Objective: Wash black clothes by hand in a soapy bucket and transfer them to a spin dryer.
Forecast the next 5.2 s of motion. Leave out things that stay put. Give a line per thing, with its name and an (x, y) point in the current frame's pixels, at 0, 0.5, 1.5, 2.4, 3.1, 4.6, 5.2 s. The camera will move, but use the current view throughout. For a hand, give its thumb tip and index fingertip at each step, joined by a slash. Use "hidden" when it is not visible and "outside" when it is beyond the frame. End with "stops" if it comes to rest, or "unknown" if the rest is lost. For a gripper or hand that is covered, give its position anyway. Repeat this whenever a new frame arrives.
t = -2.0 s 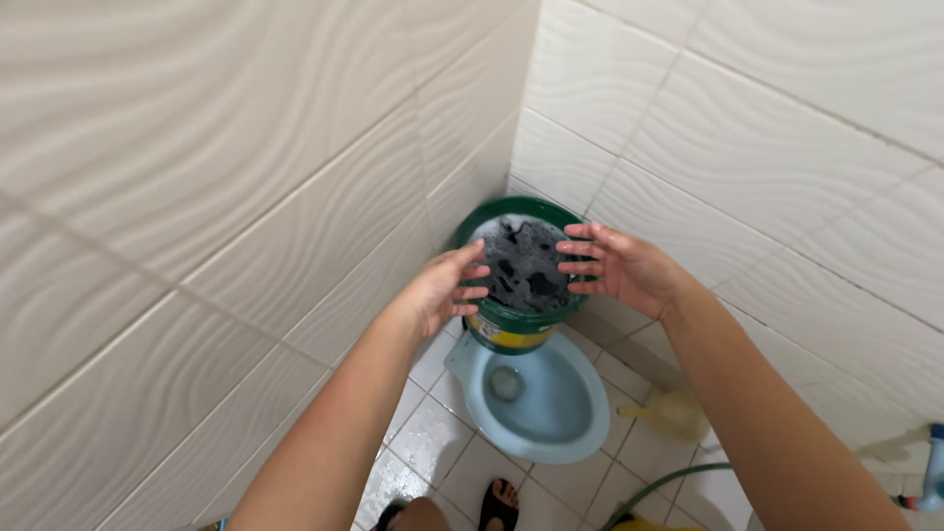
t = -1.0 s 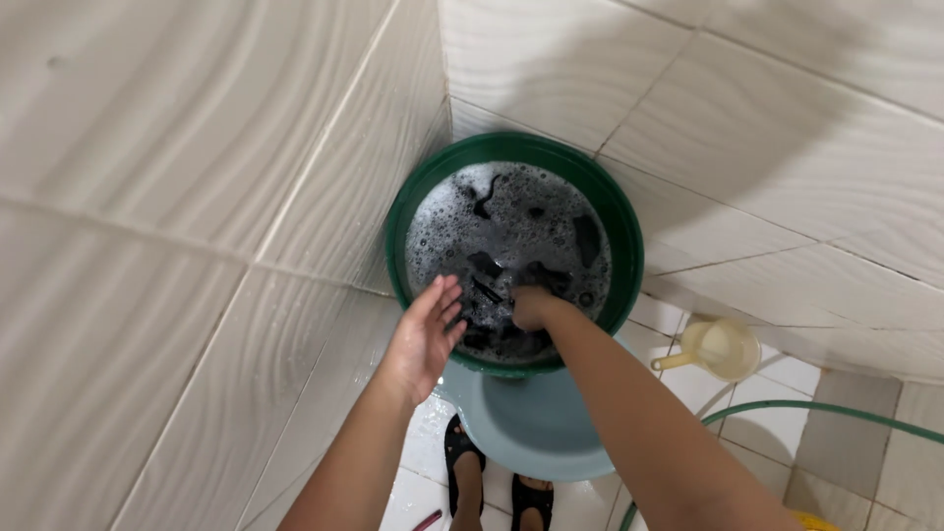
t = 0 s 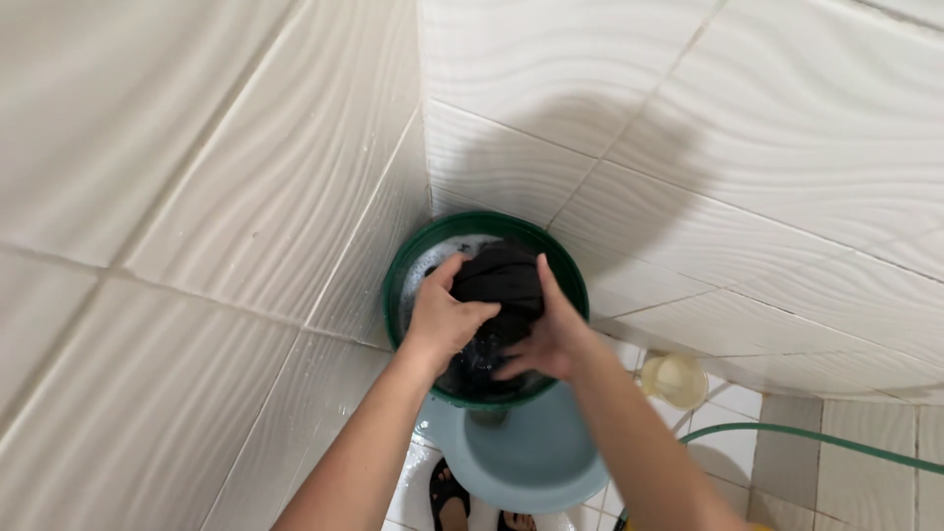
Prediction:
black garment: (497, 295) (474, 296) (486, 292) (487, 348) outside hidden hidden
left hand: (495, 304)/(482, 262) (403, 267)/(445, 268) (441, 232)/(470, 239) (402, 294)/(480, 300) outside unknown
right hand: (544, 260)/(504, 296) (524, 250)/(496, 250) (528, 240)/(502, 241) (538, 287)/(490, 302) outside unknown

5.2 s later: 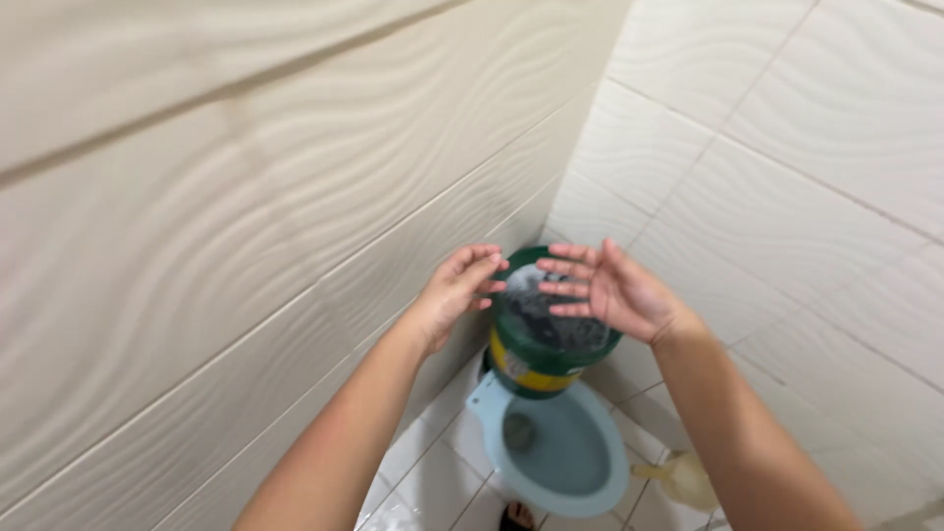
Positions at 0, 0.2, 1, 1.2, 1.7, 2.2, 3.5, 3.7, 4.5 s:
small black garment with white tag: hidden hidden hidden (522, 296) (443, 335) (407, 339) (402, 442) outside outside
left hand: (496, 260)/(503, 256) (526, 274)/(526, 273) (454, 298)/(458, 305) (432, 290)/(442, 292) (454, 384)/(412, 303) (407, 361)/(372, 306) (366, 476)/(361, 430) outside outside
right hand: (608, 237)/(552, 250) (616, 272)/(592, 266) (511, 326)/(517, 250) (504, 341)/(516, 287) (440, 318)/(433, 310) (424, 299)/(382, 322) (431, 417)/(415, 427) (300, 486)/(277, 519) outside

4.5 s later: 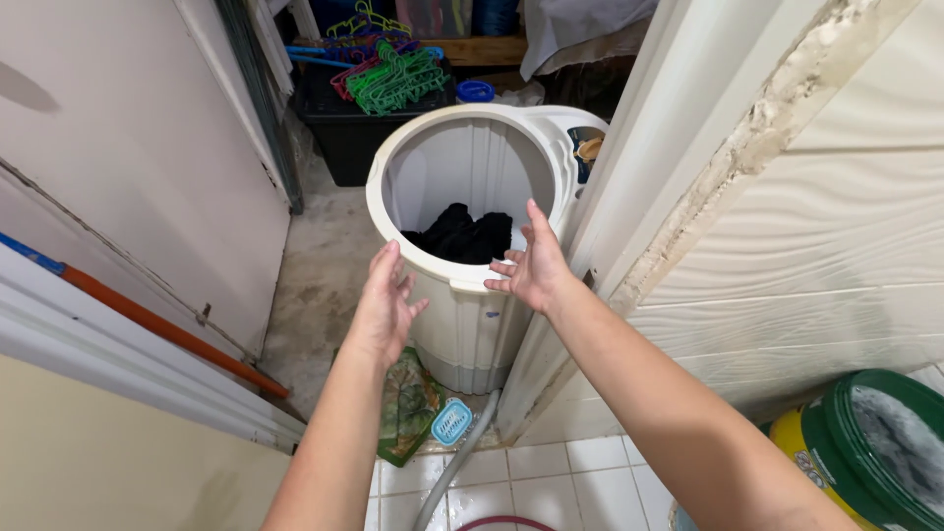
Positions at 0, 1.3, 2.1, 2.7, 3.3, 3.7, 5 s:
large black garment: hidden hidden hidden (837, 467) outside outside outside
left hand: (393, 245)/(394, 241) outside (881, 431)/(868, 421) (861, 448)/(859, 413) (901, 473)/(884, 391) outside/(926, 390) (898, 377)/(919, 394)
right hand: (534, 201)/(531, 228) outside (909, 433)/(890, 437) (801, 468)/(813, 458) outside outside outside

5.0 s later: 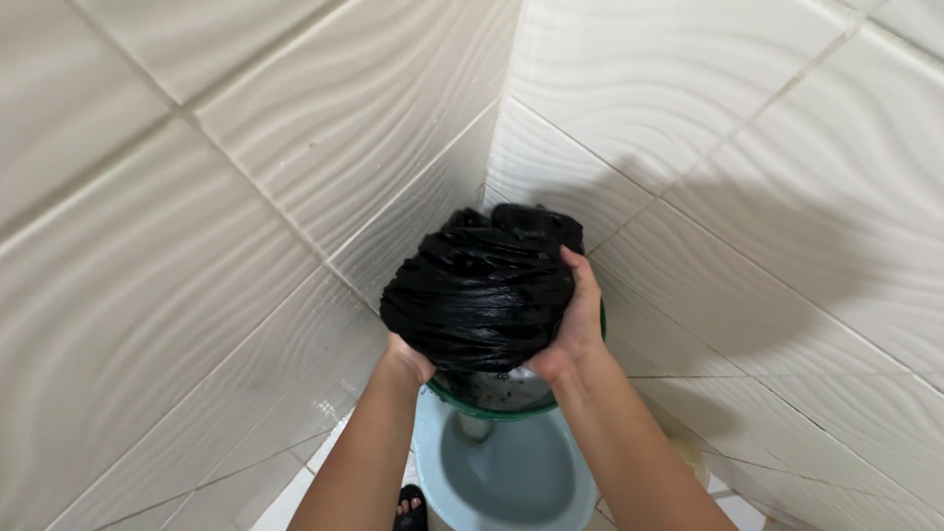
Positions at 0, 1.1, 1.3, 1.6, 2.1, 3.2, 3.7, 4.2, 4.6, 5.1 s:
large black garment: (481, 291) (512, 282) (524, 286) (537, 303) (532, 296) outside outside outside outside outside
left hand: (417, 280)/(456, 275) (477, 249)/(506, 263) (497, 248)/(524, 266) (526, 255)/(550, 279) (473, 261)/(498, 270) unknown
right hand: (567, 246)/(502, 247) (553, 280)/(560, 231) (561, 298)/(561, 234) (573, 337)/(565, 266) (580, 305)/(579, 269) outside outside outside outside unknown

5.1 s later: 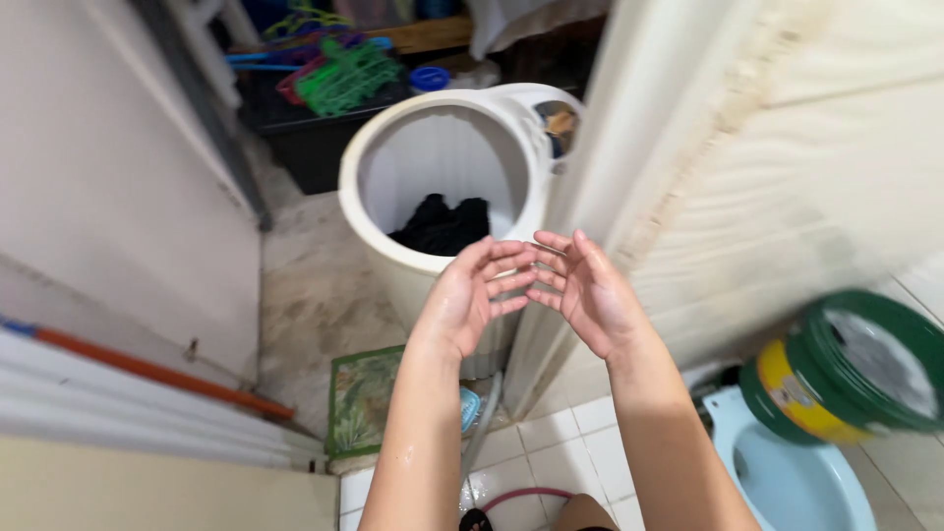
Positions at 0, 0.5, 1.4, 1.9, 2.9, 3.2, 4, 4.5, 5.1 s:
black garment: hidden hidden hidden hidden (793, 385) (854, 369) (873, 375) (900, 356) (898, 355)
left hand: (487, 240)/(522, 247) (741, 260)/(767, 271) outside (910, 291)/(902, 315) (838, 368)/(837, 325) (851, 377)/(850, 326) (892, 370)/(891, 365) (904, 307)/(932, 330) outside/(924, 309)
right hand: (585, 232)/(538, 238) (918, 310)/(848, 297) outside outside (813, 396)/(814, 374) (893, 356)/(879, 353) (917, 360)/(877, 358) outside/(924, 333) outside/(923, 326)

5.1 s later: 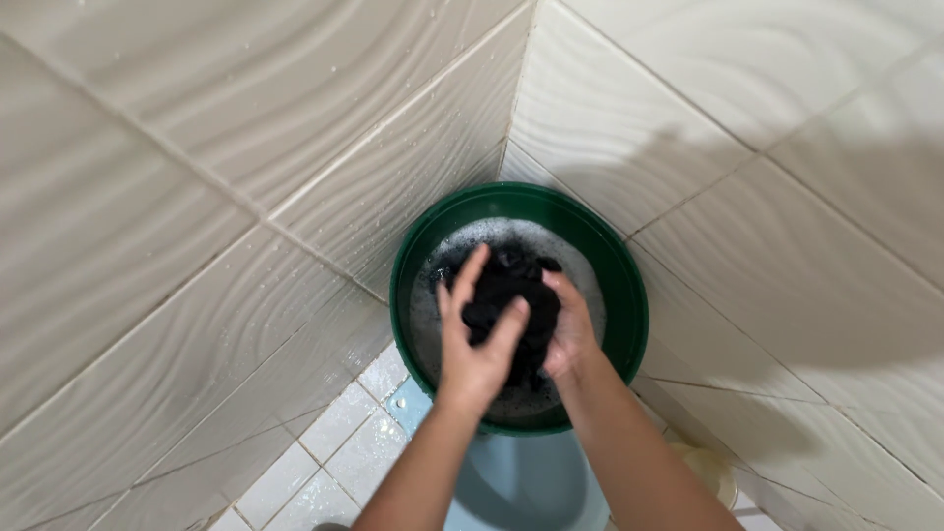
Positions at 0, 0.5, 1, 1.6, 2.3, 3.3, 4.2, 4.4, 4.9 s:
black garment: (512, 310) (504, 306) (551, 300) (329, 397) outside hidden hidden hidden hidden
left hand: (524, 307)/(484, 253) (476, 252)/(519, 267) (496, 254)/(538, 272) (160, 409)/(216, 421) unknown
right hand: (549, 268)/(522, 255) (494, 283)/(499, 267) (568, 232)/(538, 246) (324, 338)/(286, 365) unknown

